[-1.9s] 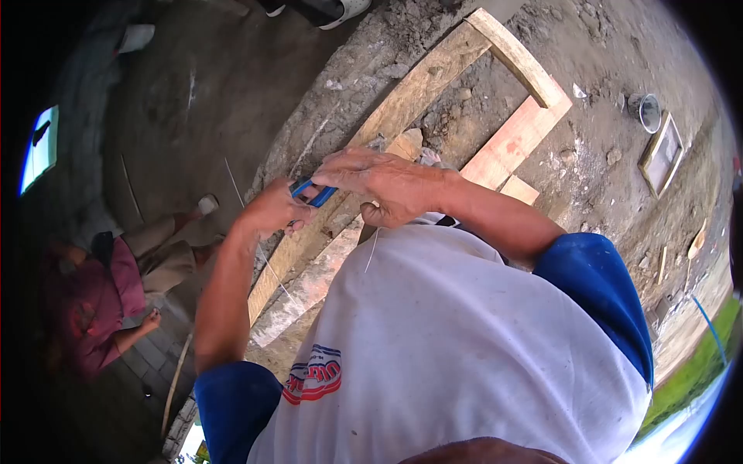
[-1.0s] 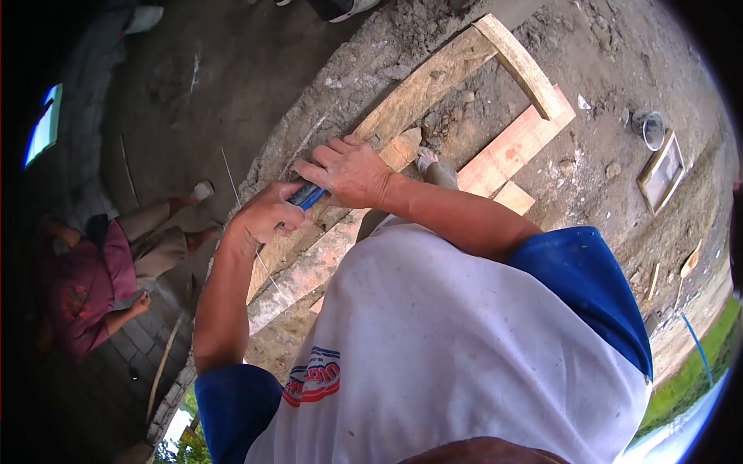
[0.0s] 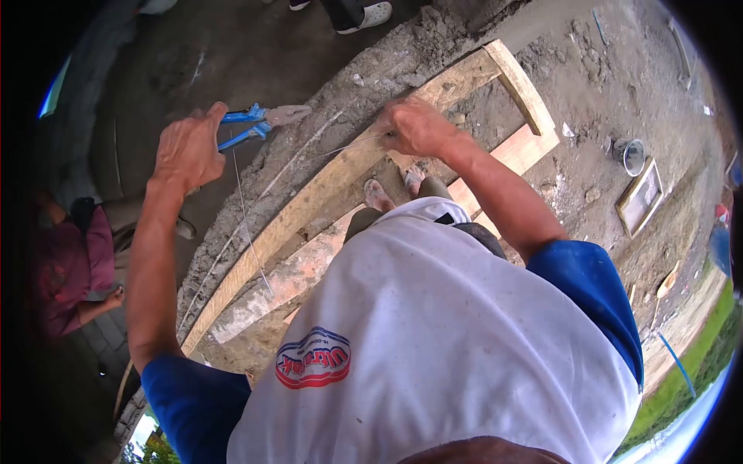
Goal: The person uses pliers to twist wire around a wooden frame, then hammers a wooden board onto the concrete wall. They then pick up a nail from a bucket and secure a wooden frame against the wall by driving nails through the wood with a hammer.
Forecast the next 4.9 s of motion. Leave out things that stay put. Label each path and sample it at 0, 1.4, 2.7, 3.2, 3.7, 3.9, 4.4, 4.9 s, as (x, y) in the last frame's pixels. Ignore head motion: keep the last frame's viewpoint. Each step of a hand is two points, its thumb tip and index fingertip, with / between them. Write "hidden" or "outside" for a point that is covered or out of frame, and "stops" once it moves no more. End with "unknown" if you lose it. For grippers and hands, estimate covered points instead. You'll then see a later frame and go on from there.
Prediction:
blue-handled pliers: (258, 121) (319, 191) (313, 187) (298, 16) (314, 14) (317, 34) (315, 76) (319, 181)
short tie wire: (342, 148) (369, 91) (398, 98) (399, 89) (399, 87) (398, 85) (384, 68) (362, 82)
left hand: (208, 151)/(221, 115) (350, 71)/(339, 69) (310, 214)/(288, 185) (276, 58)/(287, 34) (279, 30)/(297, 7) (280, 41)/(302, 18) (276, 89)/(299, 61) (318, 92)/(311, 70)
right hand: (387, 143)/(380, 130) (380, 112)/(385, 107) (400, 84)/(399, 91) (402, 82)/(406, 92) (402, 86)/(402, 91) (402, 86)/(400, 87) (390, 79)/(387, 79) (372, 86)/(360, 79)

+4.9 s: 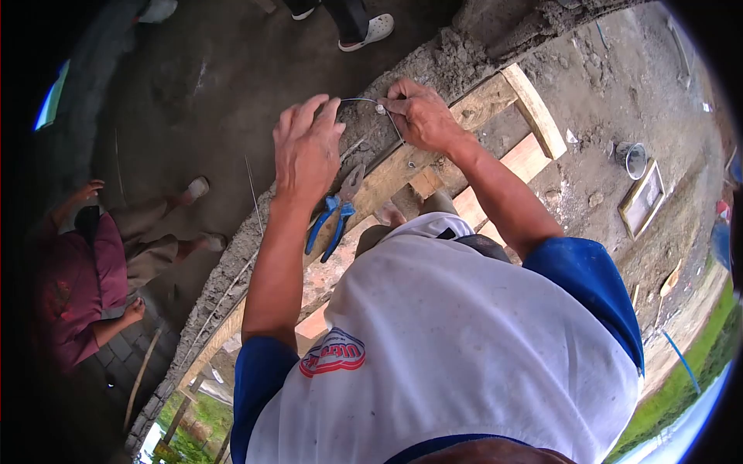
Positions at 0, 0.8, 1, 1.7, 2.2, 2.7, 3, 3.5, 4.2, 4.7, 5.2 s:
short tie wire: (383, 110) (393, 124) (393, 122) (388, 116) (383, 112) (379, 109) (387, 116) (387, 120) (392, 124) (394, 122) (398, 129)
left hand: (344, 126)/(336, 101) (379, 102)/(353, 102) (378, 100)/(353, 102) (374, 127)/(368, 130) (424, 115)/(420, 109) (367, 101)/(357, 103) (393, 125)/(385, 132) (368, 148)/(358, 143) (387, 123)/(377, 104) (390, 122)/(374, 113) (351, 241)/(324, 205)
right hand: (394, 114)/(381, 106) (412, 158)/(416, 139) (412, 149)/(412, 132) (403, 126)/(406, 131) (431, 109)/(423, 96) (407, 122)/(392, 105) (403, 117)/(388, 107) (399, 132)/(403, 126) (405, 136)/(411, 139) (405, 128)/(408, 121) (426, 86)/(427, 73)

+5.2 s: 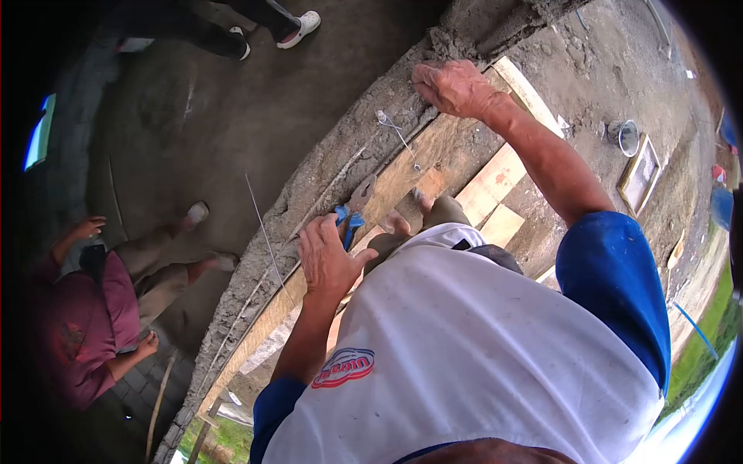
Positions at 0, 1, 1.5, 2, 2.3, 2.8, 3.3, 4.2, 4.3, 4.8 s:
blue-handled pliers: (349, 219) (397, 180) (413, 168) (403, 161) (408, 158) (404, 155) (409, 146) (399, 125) (394, 131) (365, 154)
short tie wire: (397, 131) (397, 131) (403, 138) (399, 139) (400, 138) (399, 135) (405, 130) (389, 103) (386, 108) (389, 132)
left hand: (363, 250)/(333, 216) (407, 211)/(407, 204) (415, 181)/(411, 191) (411, 167)/(410, 176) (417, 159)/(418, 171) (416, 162)/(417, 168) (425, 147)/(423, 155) (409, 153)/(419, 144) (397, 166)/(411, 147) (340, 195)/(361, 164)
right hand: (422, 88)/(421, 75) (405, 194)/(409, 204) (418, 195)/(419, 208) (408, 163)/(401, 189) (406, 159)/(393, 185) (404, 161)/(398, 178) (412, 151)/(396, 172) (394, 135)/(395, 164) (387, 141)/(387, 170) (353, 158)/(358, 194)

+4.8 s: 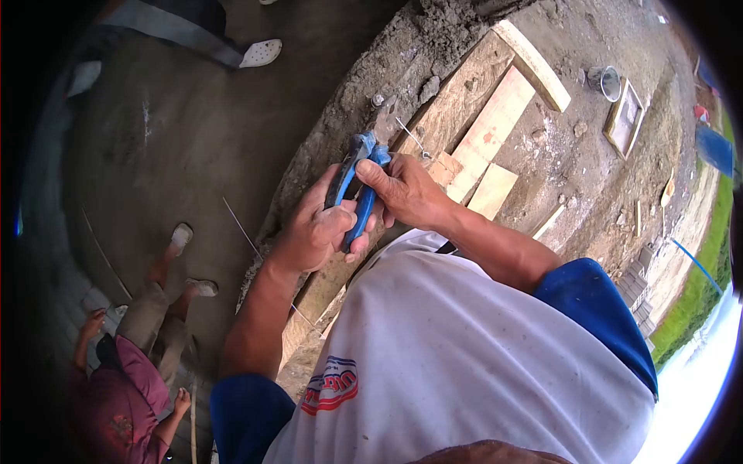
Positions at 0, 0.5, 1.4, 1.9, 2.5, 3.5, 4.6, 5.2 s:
blue-handled pliers: (368, 154) (342, 200) (380, 172) (374, 196) (361, 188) (367, 381) (280, 440) outside
long tie wire: (255, 249) (255, 249) (255, 249) (255, 249) (255, 249) (255, 249) (260, 426) (247, 456)
left hand: (350, 214)/(365, 167) (329, 275)/(342, 234) (398, 222)/(379, 205) (397, 242)/(379, 232) (380, 237)/(363, 224) (386, 384)/(355, 381) (285, 440)/(281, 440) outside
right hand: (356, 163)/(366, 202) (407, 148)/(431, 128) (398, 121)/(413, 102) (400, 125)/(412, 103) (406, 125)/(415, 103) (289, 312)/(272, 318) (254, 435)/(255, 435) (233, 458)/(232, 457)

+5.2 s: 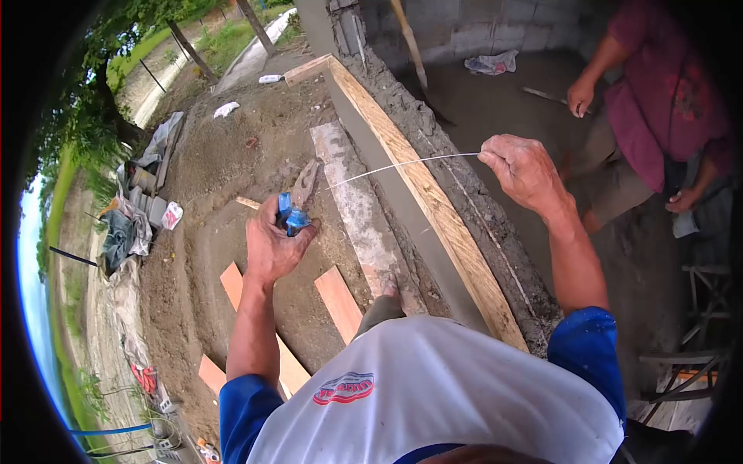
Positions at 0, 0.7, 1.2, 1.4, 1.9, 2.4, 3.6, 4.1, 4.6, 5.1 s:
blue-handled pliers: (293, 213) (319, 49) (332, 79) (333, 88) (326, 87) (292, 119) (310, 101) (306, 80) (308, 90) (288, 108)
long tie wire: (412, 161) (368, 56) (370, 74) (363, 83) (357, 86) (362, 90) (359, 88) (351, 83) (355, 86) (356, 92)
left hand: (313, 223)/(294, 212) (327, 54)/(317, 56) (327, 84)/(325, 82) (333, 94)/(333, 93) (321, 95)/(328, 93) (283, 125)/(288, 123) (297, 110)/(306, 103) (291, 83)/(302, 79) (293, 96)/(302, 92) (276, 118)/(286, 108)
right hand: (485, 156)/(489, 154) (402, 62)/(403, 66) (364, 84)/(364, 89) (345, 84)/(341, 91) (335, 83)/(328, 90) (337, 87)/(338, 98) (335, 87)/(335, 104) (337, 89)/(339, 107) (344, 82)/(345, 72) (348, 79)/(347, 77)

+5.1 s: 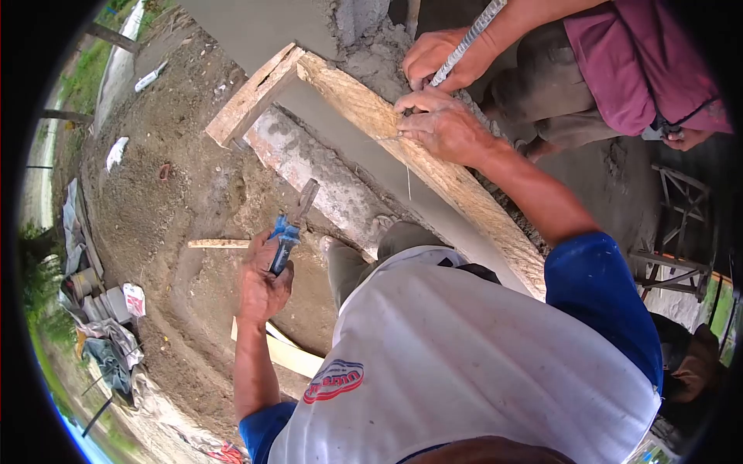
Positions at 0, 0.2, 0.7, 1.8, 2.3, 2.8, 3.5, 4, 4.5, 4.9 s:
blue-handled pliers: (287, 230) (320, 217) (337, 166) (342, 150) (343, 159) (349, 176) (325, 187) (325, 197) (327, 199) (331, 175)
long tie wire: (402, 136) (401, 135) (404, 138) (407, 128) (409, 127) (427, 107) (416, 122) (417, 122) (414, 123) (421, 119)
left hand: (282, 266)/(287, 236) (309, 250)/(316, 218) (317, 198)/(326, 171) (316, 181)/(331, 154) (307, 190)/(327, 171) (327, 213)/(337, 203) (308, 210)/(307, 180) (324, 226)/(302, 177) (324, 222)/(323, 225) (297, 197)/(314, 152)
right hand: (409, 135)/(402, 129) (413, 136)/(406, 130) (417, 154)/(408, 129) (385, 178)/(402, 99) (394, 172)/(403, 97) (403, 182)/(401, 122) (343, 193)/(320, 173) (333, 184)/(321, 173) (345, 184)/(322, 175) (338, 190)/(324, 156)

